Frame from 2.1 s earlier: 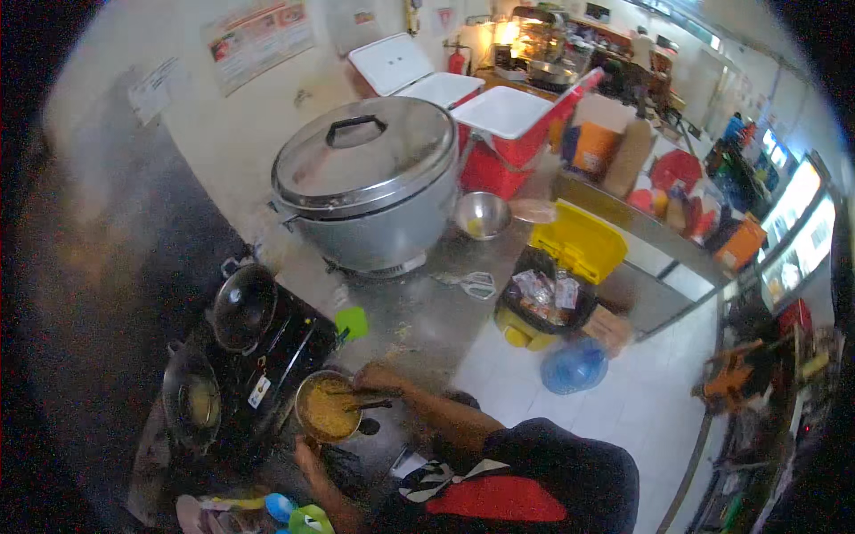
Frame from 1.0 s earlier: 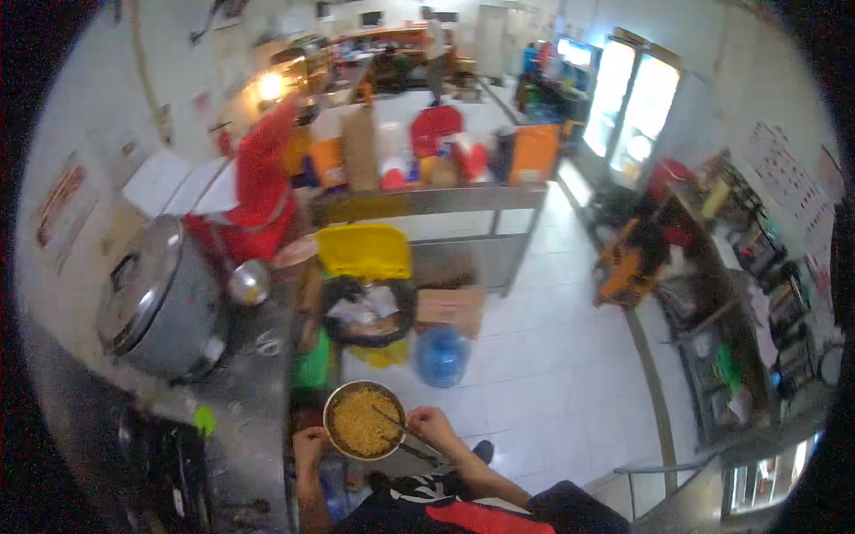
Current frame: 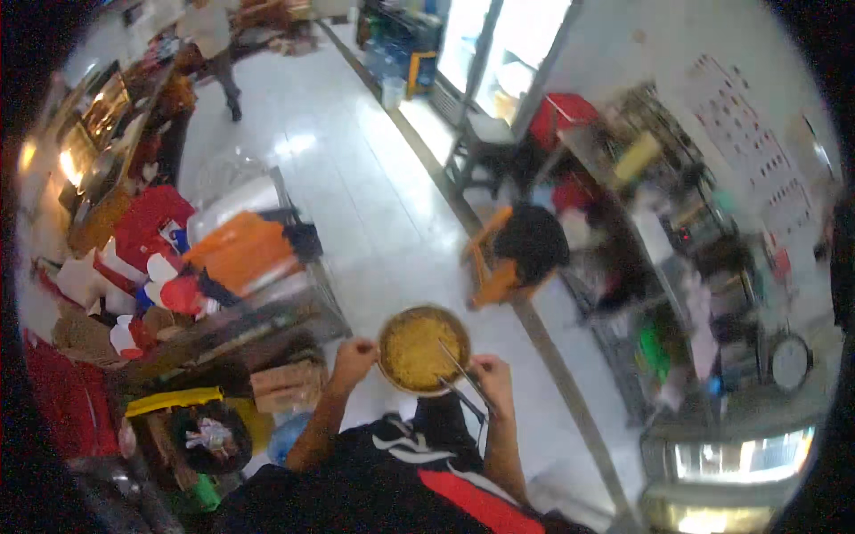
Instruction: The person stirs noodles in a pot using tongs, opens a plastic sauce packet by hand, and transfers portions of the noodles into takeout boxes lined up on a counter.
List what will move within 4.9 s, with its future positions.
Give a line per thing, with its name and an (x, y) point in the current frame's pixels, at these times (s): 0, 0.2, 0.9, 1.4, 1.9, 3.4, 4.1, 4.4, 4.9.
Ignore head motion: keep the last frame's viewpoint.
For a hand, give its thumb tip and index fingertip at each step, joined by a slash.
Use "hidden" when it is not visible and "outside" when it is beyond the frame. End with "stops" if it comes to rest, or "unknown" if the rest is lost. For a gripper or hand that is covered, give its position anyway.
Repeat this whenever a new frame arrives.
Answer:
small metal pot of noodles: (423, 350) (426, 270) (346, 105) (291, 68) (239, 68) (141, 108) stops
metal tongs: (464, 383) (471, 309) (388, 121) (321, 75) (266, 66) (151, 101) stops
left hand: (375, 349)/(372, 348) (387, 288)/(384, 287) (329, 131)/(326, 136) (280, 94)/(278, 96) (232, 87)/(231, 91) (143, 126)/(143, 128) (145, 124)/(145, 127) (144, 124)/(144, 126) (135, 131)/(136, 133)
right hand: (470, 360)/(470, 360) (471, 290)/(472, 291) (383, 112)/(386, 116) (315, 72)/(316, 75) (259, 64)/(261, 67) (149, 99)/(150, 104) stops

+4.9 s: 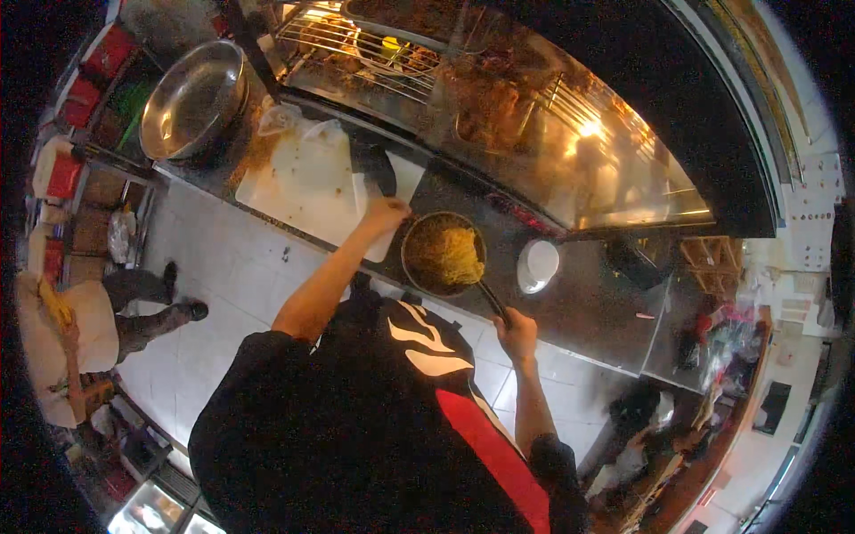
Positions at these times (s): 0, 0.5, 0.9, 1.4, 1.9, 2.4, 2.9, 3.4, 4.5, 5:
small metal pot of noodles: (444, 254) (444, 254) (444, 254) (444, 254) (507, 272) (550, 288) stops
metal tongs: (488, 295) (491, 287) (496, 278) (483, 291) (538, 325) (577, 328) (560, 315) (587, 315) (576, 320) (576, 320)
left hand: (408, 213)/(407, 213) (370, 242)/(372, 245) (370, 334)/(373, 335) (378, 262)/(378, 256) (482, 269)/(464, 263) (530, 284)/(521, 275) (420, 332)/(409, 327) (428, 351)/(428, 351) (361, 299)/(352, 272) (465, 253)/(475, 236)
right hand: (495, 318)/(501, 313) (511, 311)/(526, 300) (530, 299)/(550, 282) (505, 309)/(521, 302) (544, 353)/(560, 349) (581, 348)/(595, 340) (571, 329)/(582, 318) (599, 333)/(609, 323) (510, 412)/(500, 414) (713, 293)/(712, 293)

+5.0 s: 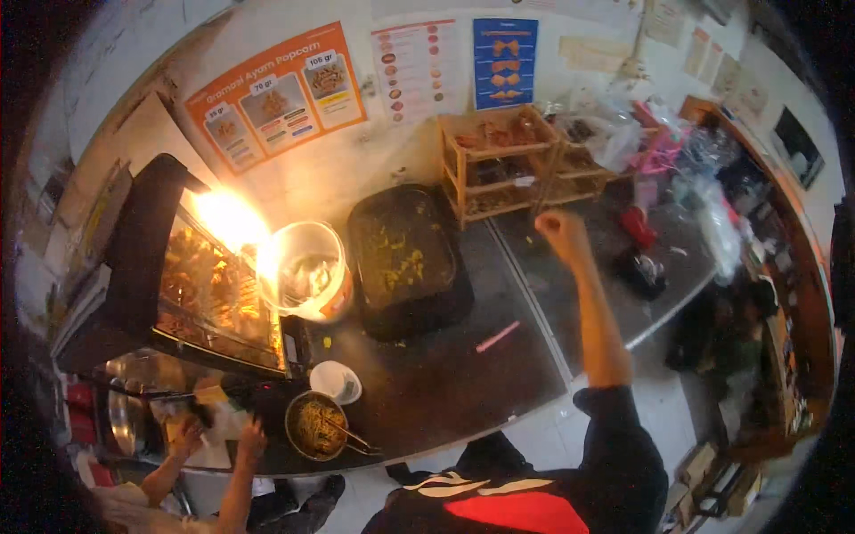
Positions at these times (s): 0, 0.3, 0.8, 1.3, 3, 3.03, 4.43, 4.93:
orange sauce packet: hidden hidden hidden (422, 202) (321, 464) (345, 441) (443, 184) outside
left hand: (262, 435)/(260, 420) (368, 485)/(364, 482) (449, 493)/(452, 495) (405, 486)/(405, 483) outside outside (387, 481)/(394, 482) outside
right hand: (534, 226)/(537, 225) (496, 138)/(498, 136) (461, 161)/(464, 160) (363, 346)/(361, 348) (326, 467)/(333, 464) (355, 445)/(361, 440) (429, 213)/(429, 198) outside

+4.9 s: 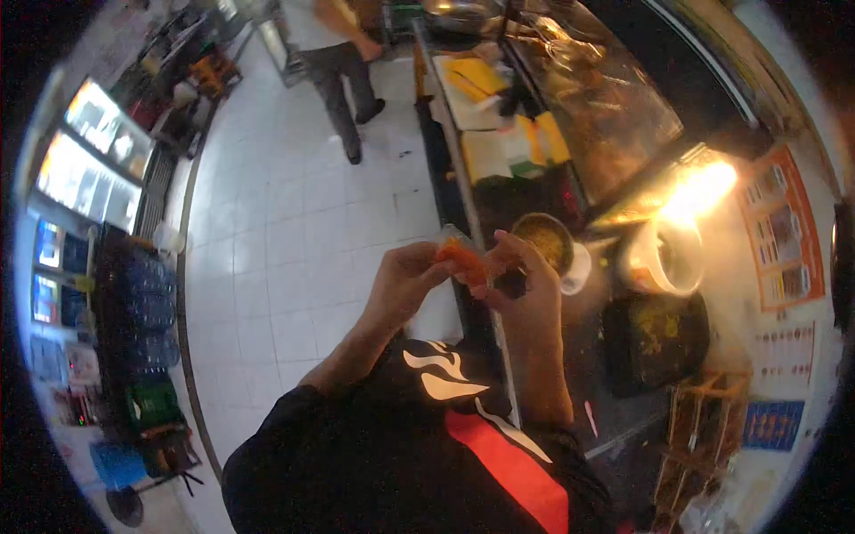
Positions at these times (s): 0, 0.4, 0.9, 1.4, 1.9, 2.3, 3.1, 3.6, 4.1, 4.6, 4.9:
orange sauce packet: (462, 258) (287, 237) (206, 229) (212, 138) (182, 120) (159, 106) (163, 64) (191, 28) (210, 3) outside outside
left hand: (449, 262)/(453, 259) (269, 244)/(277, 233) (190, 234)/(195, 228) (197, 143)/(204, 142) (178, 118)/(179, 119) (155, 106)/(156, 107) (165, 62)/(163, 65) (190, 32)/(190, 27) (209, 4)/(209, 2) outside/(228, 0) outside
right hand: (473, 282)/(492, 241) (303, 219)/(307, 216) (213, 226)/(218, 210) (223, 137)/(225, 133) (191, 109)/(190, 109) (160, 102)/(163, 101) (167, 57)/(169, 60) (195, 23)/(197, 24) outside/(215, 1) outside outside

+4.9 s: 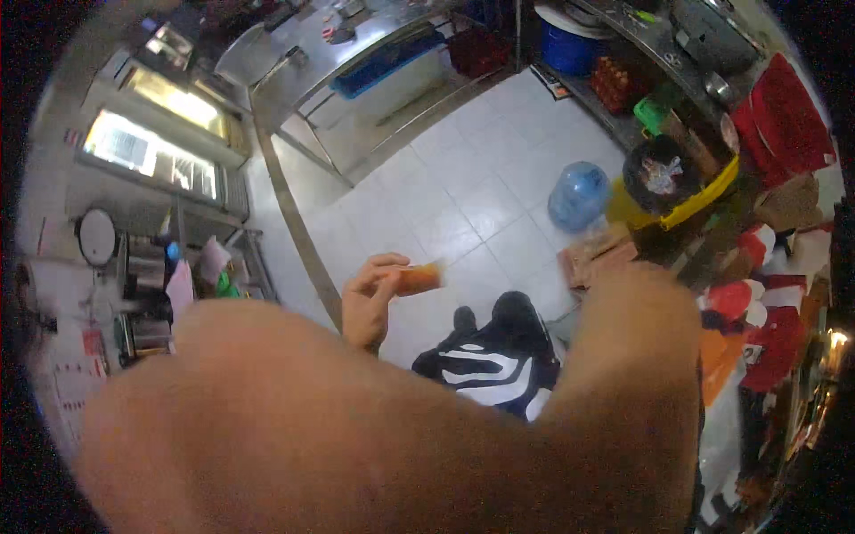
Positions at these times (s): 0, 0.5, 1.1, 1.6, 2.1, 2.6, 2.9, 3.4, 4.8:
orange sauce packet: (418, 279) (477, 75) outside (615, 8) (665, 23) (689, 57) (695, 77) (708, 95) (635, 90)
white-handled scissors: hidden hidden (674, 65) (674, 65) (679, 61) (692, 53) (699, 62) (712, 75) (702, 60)
left hand: (398, 276)/(405, 274) (462, 65)/(468, 72) outside (611, 0)/(613, 5) (665, 21)/(665, 23) (694, 57)/(694, 63) (701, 78)/(701, 83) (713, 98)/(711, 103) (642, 90)/(641, 94)
right hand: (305, 462)/(264, 436) outside (614, 43)/(617, 44) (669, 82)/(671, 85) (664, 80)/(674, 85) (663, 70)/(677, 85) (667, 77)/(674, 93) (678, 96)/(682, 110) (486, 197)/(480, 196)

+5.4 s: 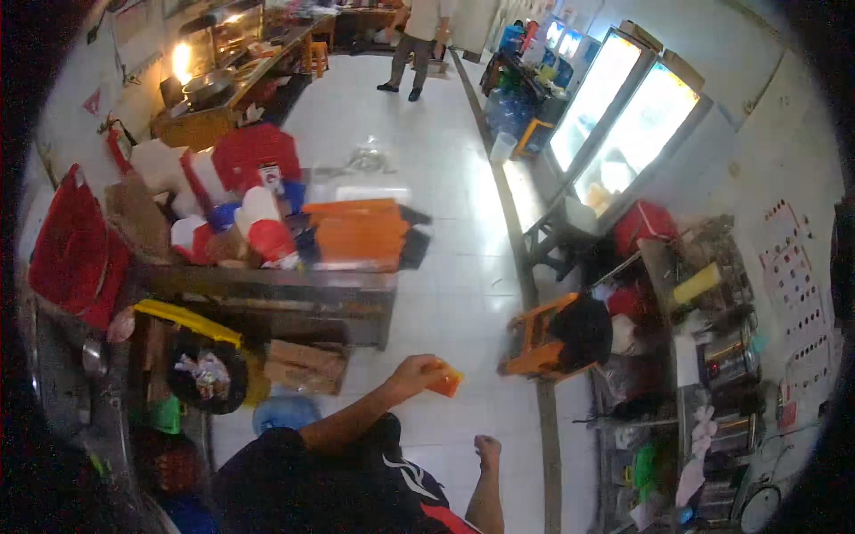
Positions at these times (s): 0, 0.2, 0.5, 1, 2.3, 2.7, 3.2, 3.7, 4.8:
orange sauce packet: (444, 379) (502, 310) (503, 250) (450, 145) (387, 41) (350, 38) (315, 39) (283, 45) (263, 62)
left hand: (447, 371)/(449, 370) (502, 302)/(503, 303) (501, 245)/(501, 248) (443, 144)/(445, 145) (385, 40)/(387, 42) (348, 37)/(349, 39) (314, 38)/(314, 39) (282, 45)/(281, 47) (263, 61)/(261, 65)
right hand: (478, 438)/(477, 438) (504, 366)/(505, 365) (522, 353)/(523, 354) (517, 225)/(518, 224) (414, 81)/(416, 82) (382, 81)/(382, 84) (363, 73)/(365, 74) (289, 36)/(287, 35) (294, 32)/(290, 33)

